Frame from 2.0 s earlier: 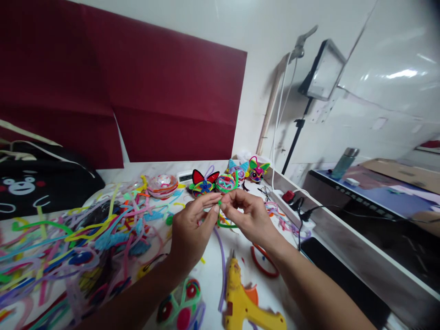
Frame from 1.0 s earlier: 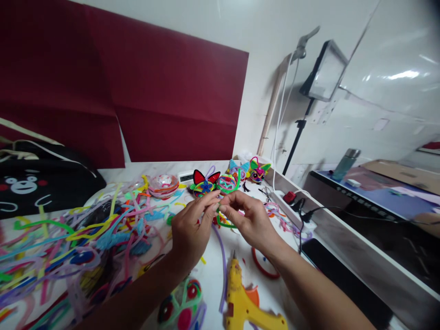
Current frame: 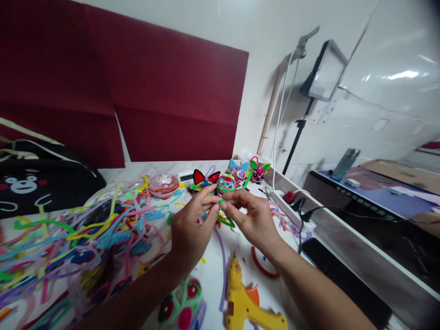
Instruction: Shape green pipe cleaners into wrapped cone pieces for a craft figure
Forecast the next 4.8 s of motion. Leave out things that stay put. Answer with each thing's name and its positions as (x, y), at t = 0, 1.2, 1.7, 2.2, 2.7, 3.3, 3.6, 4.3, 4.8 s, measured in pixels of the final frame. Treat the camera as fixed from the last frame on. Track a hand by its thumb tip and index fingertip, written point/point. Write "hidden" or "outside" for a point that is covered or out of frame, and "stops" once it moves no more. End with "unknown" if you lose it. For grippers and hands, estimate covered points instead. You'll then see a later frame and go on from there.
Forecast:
left hand: (217, 207)/(215, 186) (215, 203)/(208, 180) (215, 203)/(207, 180) (219, 203)/(211, 182) (216, 204)/(204, 180) (218, 204)/(221, 202) (218, 205)/(220, 207) (218, 203)/(218, 207) (220, 206)/(222, 208)
right hand: (223, 206)/(221, 201) (226, 204)/(219, 199) (224, 206)/(219, 207) (225, 204)/(224, 210) (223, 210)/(221, 212) (226, 208)/(227, 213) (225, 208)/(225, 214) (226, 209)/(226, 210) (229, 210)/(229, 213)

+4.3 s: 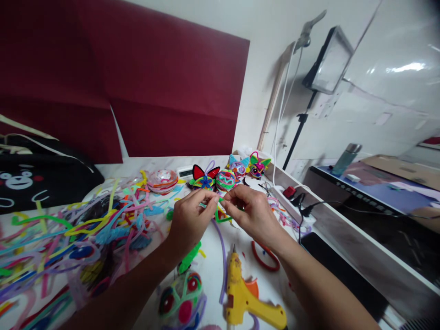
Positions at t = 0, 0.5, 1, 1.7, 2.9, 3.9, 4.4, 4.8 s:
left hand: (217, 199)/(217, 203) (219, 201)/(222, 204) (216, 199)/(218, 201) (221, 202)/(221, 203) (220, 203)/(221, 205) (218, 202)/(220, 205) (224, 202)/(224, 206) (227, 215)/(227, 204)
right hand: (225, 204)/(225, 205) (229, 206)/(228, 209) (229, 204)/(228, 209) (224, 207)/(228, 207) (226, 215)/(225, 212) (224, 209)/(221, 210) (222, 214)/(226, 211) (222, 210)/(226, 211)

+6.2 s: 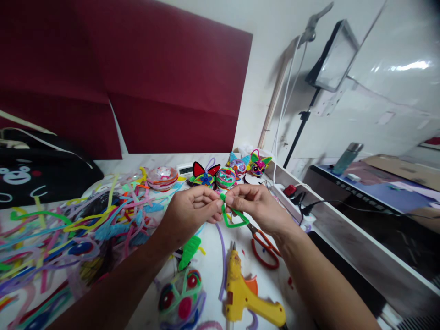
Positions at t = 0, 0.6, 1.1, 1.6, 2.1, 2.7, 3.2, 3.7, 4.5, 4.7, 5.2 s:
green pipe cleaner bent into a triangle: (225, 211) (226, 213) (227, 215) (226, 217) (225, 208) (223, 202) (224, 206) (224, 207) (223, 211) stops
left hand: (224, 203)/(219, 201) (224, 207)/(222, 204) (226, 205)/(222, 204) (232, 210)/(220, 203) (219, 197)/(222, 198) (221, 201)/(226, 198) (218, 198)/(223, 193) (220, 198)/(223, 196) (224, 197)/(222, 194) (225, 195)/(224, 196) (226, 199)/(223, 200)
right hand: (225, 200)/(226, 206) (225, 202)/(228, 207) (225, 202)/(228, 206) (226, 204)/(228, 212) (227, 196)/(228, 198) (225, 195)/(225, 199) (222, 199)/(225, 193) (222, 199)/(225, 197) (221, 204)/(225, 207) (223, 201)/(226, 207) (223, 205)/(227, 211)

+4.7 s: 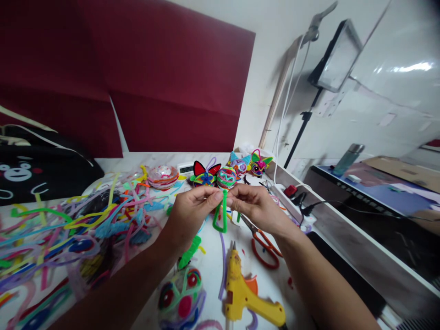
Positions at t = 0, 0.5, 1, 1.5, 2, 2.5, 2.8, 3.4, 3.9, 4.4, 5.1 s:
green pipe cleaner bent into a triangle: (223, 211) (224, 212) (225, 210) (225, 209) (224, 203) (223, 209) (224, 208) (222, 209) (222, 207) (220, 203) (216, 199)
left hand: (226, 194)/(225, 195) (228, 198)/(224, 200) (225, 198)/(224, 198) (223, 199)/(222, 198) (220, 197)/(220, 199) (224, 199)/(223, 201) (223, 200)/(222, 201) (219, 201)/(220, 204) (218, 202)/(219, 203) (216, 200)/(217, 204) (214, 198)/(215, 199)
right hand: (225, 201)/(227, 206) (224, 204)/(228, 210) (225, 202)/(227, 207) (226, 202)/(227, 206) (225, 202)/(224, 205) (223, 203)/(225, 207) (226, 202)/(226, 204) (228, 204)/(226, 205) (229, 204)/(227, 204) (225, 202)/(223, 207) (219, 205)/(217, 208)

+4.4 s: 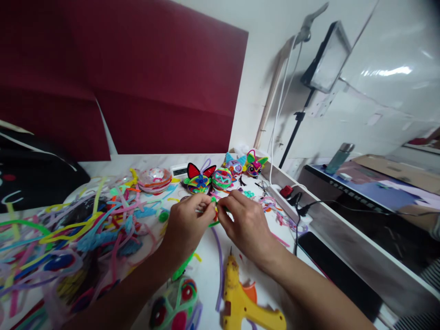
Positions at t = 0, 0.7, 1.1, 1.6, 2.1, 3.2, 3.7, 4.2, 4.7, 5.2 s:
left hand: (211, 205)/(213, 209) (208, 203)/(210, 204) (214, 198)/(214, 199) (218, 204)/(218, 203) (217, 203)/(221, 208) (217, 206)/(215, 203) (218, 209)/(218, 204) (224, 206)/(216, 202) (221, 204)/(217, 204) (219, 205)/(217, 205)
right hand: (220, 208)/(218, 212) (215, 211)/(212, 214) (233, 190)/(227, 211) (219, 206)/(224, 203) (219, 206)/(222, 205) (223, 209)/(222, 207) (218, 204)/(222, 210) (220, 202)/(224, 209) (221, 202)/(222, 206) (219, 206)/(223, 206)

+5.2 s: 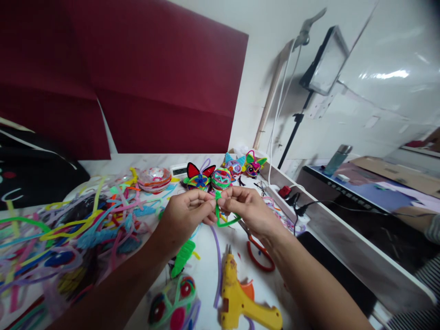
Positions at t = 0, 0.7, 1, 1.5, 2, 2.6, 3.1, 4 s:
left hand: (218, 203)/(216, 203) (220, 204)/(217, 205) (222, 209)/(216, 206) (225, 212)/(219, 208) (220, 200)/(217, 199) (215, 204)/(217, 198) (211, 203)/(215, 200) (216, 202)/(214, 203)

